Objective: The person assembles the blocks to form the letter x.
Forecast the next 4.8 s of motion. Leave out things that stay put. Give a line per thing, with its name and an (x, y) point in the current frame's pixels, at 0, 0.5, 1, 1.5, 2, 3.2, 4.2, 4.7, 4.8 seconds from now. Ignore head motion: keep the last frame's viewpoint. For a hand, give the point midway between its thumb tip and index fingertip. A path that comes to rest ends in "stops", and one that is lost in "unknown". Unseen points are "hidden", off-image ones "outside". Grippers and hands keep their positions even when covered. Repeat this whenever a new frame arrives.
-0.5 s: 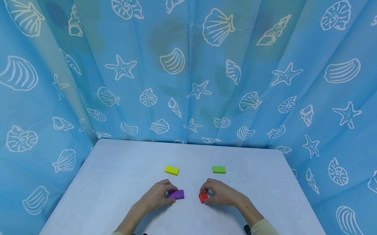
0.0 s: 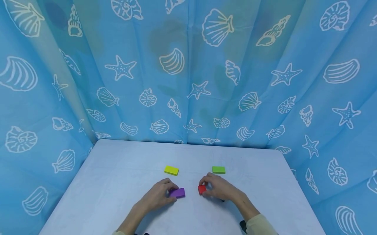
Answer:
light purple rectangular block: (177, 193) (181, 191) (183, 190) (184, 190) (185, 189) (190, 189) stops
left hand: (182, 192) (184, 189) (186, 188) (188, 188) (189, 188) (193, 187) (194, 186) stops

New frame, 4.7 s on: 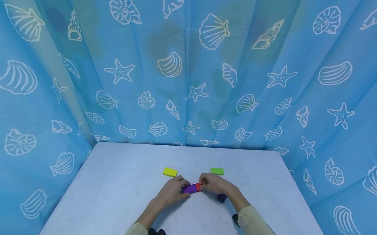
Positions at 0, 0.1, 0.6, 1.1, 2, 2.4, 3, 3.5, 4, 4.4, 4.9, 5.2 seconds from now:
right hand: (202, 184) (202, 184) (202, 184) (202, 184) (202, 184) (206, 182) (219, 186) (223, 189) (223, 193) stops

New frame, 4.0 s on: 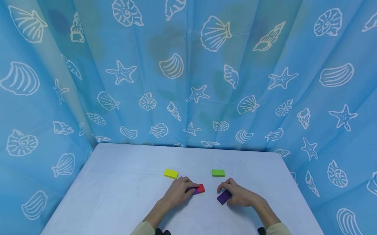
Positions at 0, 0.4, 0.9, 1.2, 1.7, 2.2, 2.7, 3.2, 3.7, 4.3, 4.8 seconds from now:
dark purple rectangular block: (224, 196) (224, 196) (224, 196) (223, 196) (222, 195) (218, 193) (215, 194) (212, 195) stops
right hand: (224, 195) (225, 195) (224, 195) (224, 195) (223, 193) (219, 191) (215, 191) (211, 193) stops

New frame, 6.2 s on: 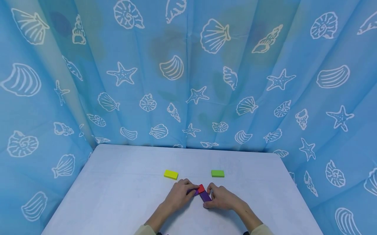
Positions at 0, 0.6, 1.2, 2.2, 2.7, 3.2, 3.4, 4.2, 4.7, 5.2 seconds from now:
right hand: (207, 196) (208, 196) (207, 194) (206, 193) (207, 194) (207, 194) (207, 194) (207, 194) (210, 185) (216, 175)

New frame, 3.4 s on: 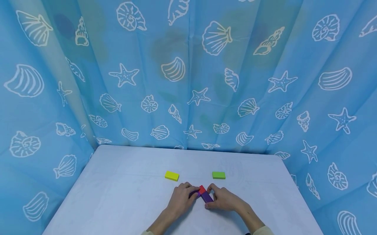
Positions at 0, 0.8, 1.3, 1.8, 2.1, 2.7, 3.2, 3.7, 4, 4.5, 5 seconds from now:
right hand: (208, 196) (208, 195) (211, 187) (217, 176) (219, 175) stops

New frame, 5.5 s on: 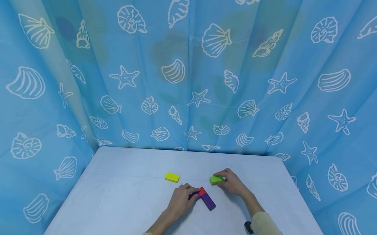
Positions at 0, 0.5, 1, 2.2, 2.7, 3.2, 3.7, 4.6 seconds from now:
green rectangular block: (216, 180) (212, 182) (211, 184) (209, 186) (209, 186) (209, 186) (209, 186) (207, 188)
right hand: (217, 177) (213, 179) (212, 181) (211, 183) (210, 183) (210, 184) (210, 184) (208, 190)

